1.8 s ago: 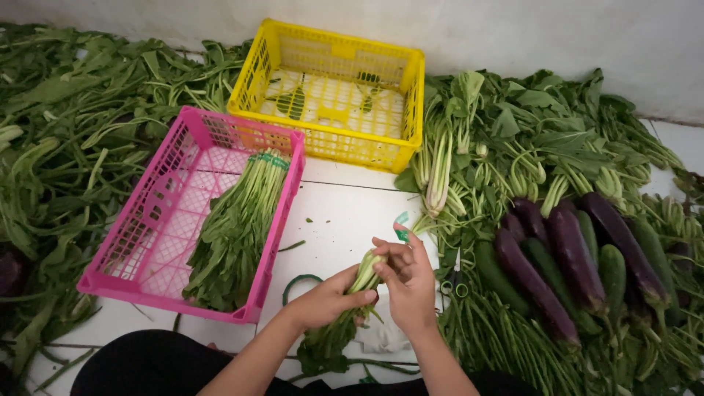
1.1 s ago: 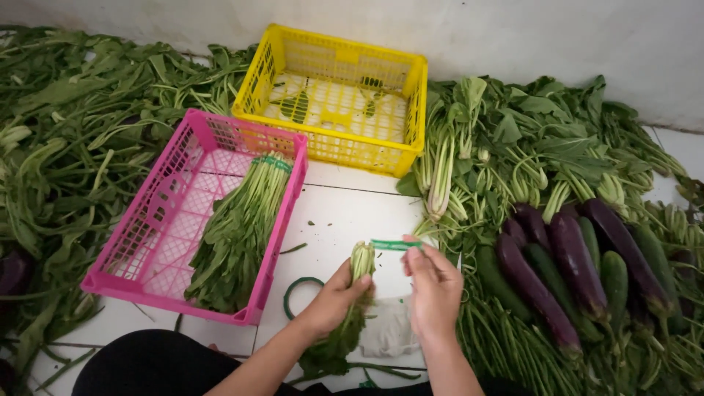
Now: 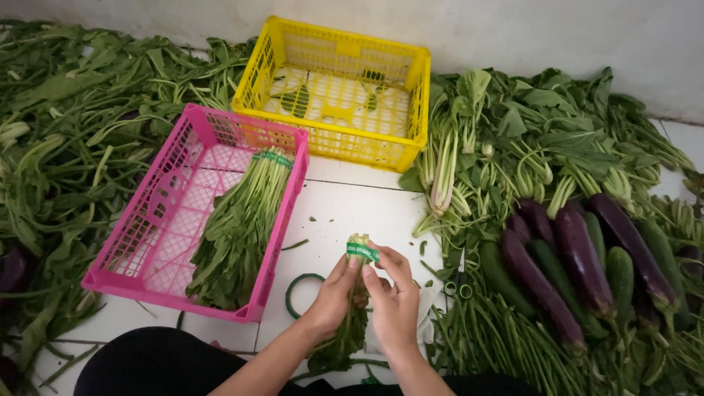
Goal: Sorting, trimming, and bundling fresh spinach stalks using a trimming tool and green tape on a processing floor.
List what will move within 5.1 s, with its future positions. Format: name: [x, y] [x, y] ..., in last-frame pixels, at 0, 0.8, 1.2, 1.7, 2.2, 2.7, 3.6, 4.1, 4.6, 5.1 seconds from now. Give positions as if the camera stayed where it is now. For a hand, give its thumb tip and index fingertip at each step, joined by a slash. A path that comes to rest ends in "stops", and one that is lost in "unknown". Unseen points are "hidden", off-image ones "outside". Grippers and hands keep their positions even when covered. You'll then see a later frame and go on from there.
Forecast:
spinach bundle: [350, 303] [344, 301] [345, 301] [348, 303] [349, 305] [348, 308] [348, 310] [357, 277] [345, 271] [357, 281]
strip of green printed tape: [362, 252] [350, 254] [355, 255] [353, 257] [354, 261] [351, 273] [348, 255] [329, 203] [339, 195] [362, 208]
left hand: [355, 261]/[372, 259] [329, 249]/[353, 266] [331, 250]/[355, 266] [333, 251]/[356, 271] [332, 252]/[350, 279] [343, 258]/[354, 294] [339, 255]/[359, 271] [325, 237]/[348, 223] [343, 250]/[357, 226] [355, 270]/[358, 243]
right hand: [364, 273]/[366, 248] [355, 275]/[358, 246] [361, 275]/[368, 244] [371, 262]/[364, 251] [373, 267]/[369, 265] [370, 273]/[367, 271] [374, 267]/[354, 266] [355, 296]/[350, 282] [380, 272]/[363, 256] [356, 287]/[359, 258]

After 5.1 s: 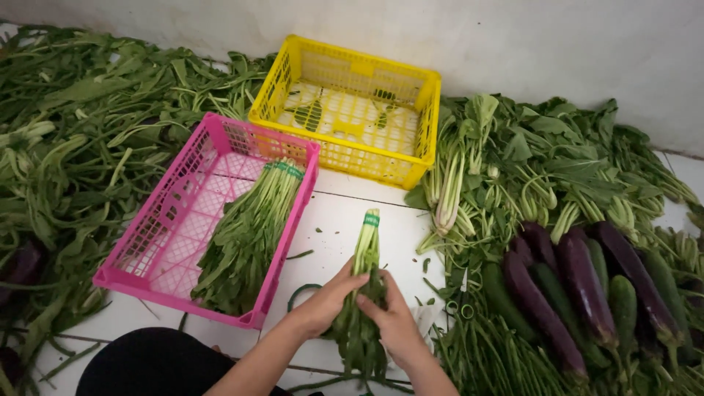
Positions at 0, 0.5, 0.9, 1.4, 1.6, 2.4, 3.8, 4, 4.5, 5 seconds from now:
spinach bundle: [363, 291] [370, 291] [363, 275] [248, 218] [230, 216] [243, 217] [222, 219] stops
strip of green printed tape: [372, 220] [381, 218] [382, 204] [339, 186] [320, 179] [268, 158] hidden [255, 168] stops
left hand: [362, 281]/[366, 254] [369, 323]/[375, 261] [346, 308]/[355, 245] [214, 259]/[204, 213] [206, 243]/[187, 217] [222, 272]/[213, 237] [219, 239]/[211, 221] [210, 230]/[199, 219] [223, 226]/[211, 226] [229, 219]/[228, 211]
right hand: [362, 298]/[366, 269] [372, 288]/[382, 266] [364, 245]/[365, 242] [248, 167]/[267, 170] [220, 174]/[238, 177] [233, 189]/[260, 181] [229, 176]/[231, 176] [231, 189]/[234, 193] [223, 198]/[225, 205] [221, 186]/[231, 183]

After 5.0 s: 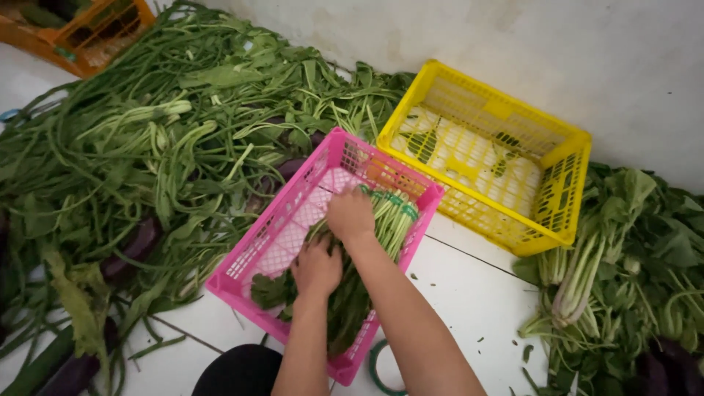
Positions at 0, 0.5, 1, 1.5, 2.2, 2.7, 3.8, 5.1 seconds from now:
spinach bundle: [319, 233] [316, 231] [309, 221] stops
left hand: [336, 246]/[333, 234] [339, 246]/[334, 236] [368, 264]/[374, 247] [455, 393]/[475, 389] outside/[479, 388] outside/[478, 386] outside/[478, 393] outside
right hand: [332, 207]/[340, 205] [351, 215]/[351, 207] [465, 354]/[461, 334] outside outside outside/[500, 386] outside/[501, 385] outside/[551, 385]

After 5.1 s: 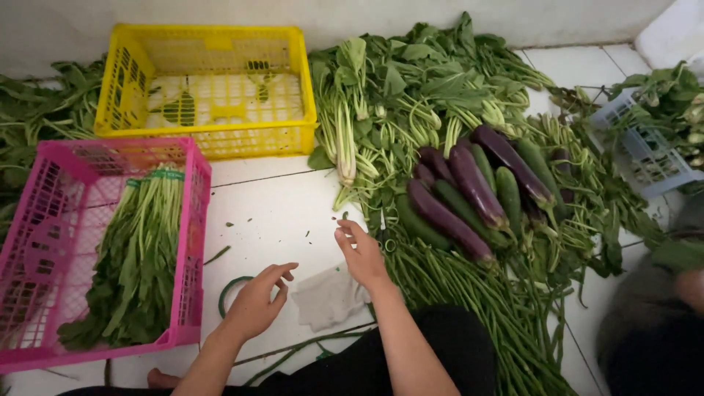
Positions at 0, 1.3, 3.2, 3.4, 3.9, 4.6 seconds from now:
pale green leafy stalk: [355, 74] [355, 74] [391, 76] [396, 76] [384, 260] [293, 302]
right hand: [338, 235]/[339, 225] [368, 107]/[376, 96] [417, 81]/[424, 80] [450, 76]/[448, 73] [395, 181]/[368, 175] [284, 254]/[278, 241]

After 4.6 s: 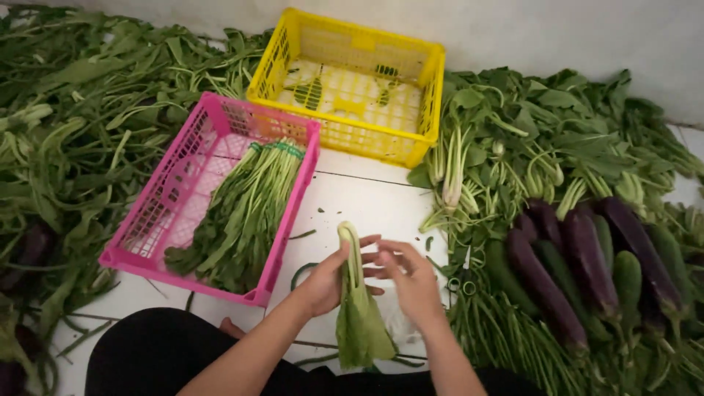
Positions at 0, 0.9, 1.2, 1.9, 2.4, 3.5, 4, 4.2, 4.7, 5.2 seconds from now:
pale green leafy stalk: [357, 303] [329, 289] [347, 266] [352, 278] [330, 236] [343, 242] [342, 246] stops
large dark leafy spinach stalk: [561, 148] [561, 148] [561, 148] [561, 148] [561, 148] [587, 145] [579, 120] [627, 93] [568, 32] [495, 89]
left hand: [347, 240]/[378, 237] [292, 216]/[338, 208] [318, 218]/[338, 205] [335, 231]/[355, 225] [327, 235]/[351, 233] [341, 240]/[363, 237] stops
right hand: [383, 259]/[379, 244] [400, 247]/[391, 246] [398, 249]/[391, 246] [466, 203]/[459, 199] [546, 171]/[567, 168] [625, 160]/[651, 130] [619, 113]/[616, 121] outside [621, 67]/[611, 73] [523, 179]/[533, 181]

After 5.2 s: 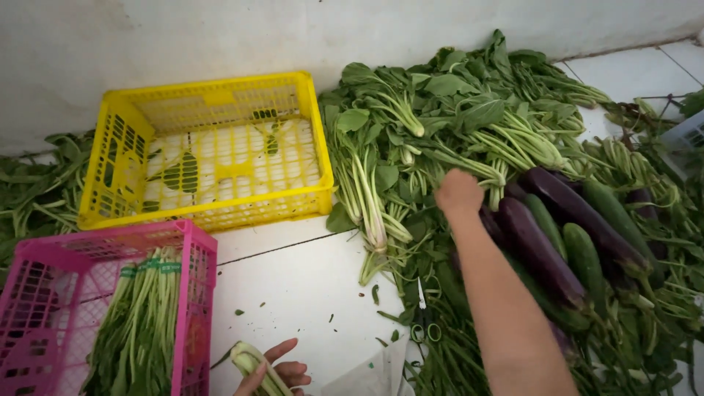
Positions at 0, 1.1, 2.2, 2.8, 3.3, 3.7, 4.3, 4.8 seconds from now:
pale green leafy stalk: [262, 372] outside outside outside outside outside outside outside
small dark-leaved spinach stalk: [460, 162] [446, 251] outside [377, 391] outside outside [368, 376] [363, 385]
left hand: [263, 362]/[292, 343] [250, 366]/[283, 344] outside/[249, 383] [254, 390]/[287, 357] [266, 391]/[301, 359] outside/[295, 363] outside/[282, 374] outside/[286, 379]
right hand: [442, 193]/[453, 191] [499, 171]/[463, 169] outside/[377, 355] [383, 382]/[373, 351] [381, 385]/[369, 362] [382, 383]/[370, 357] [380, 360]/[363, 337] [371, 370]/[351, 345]

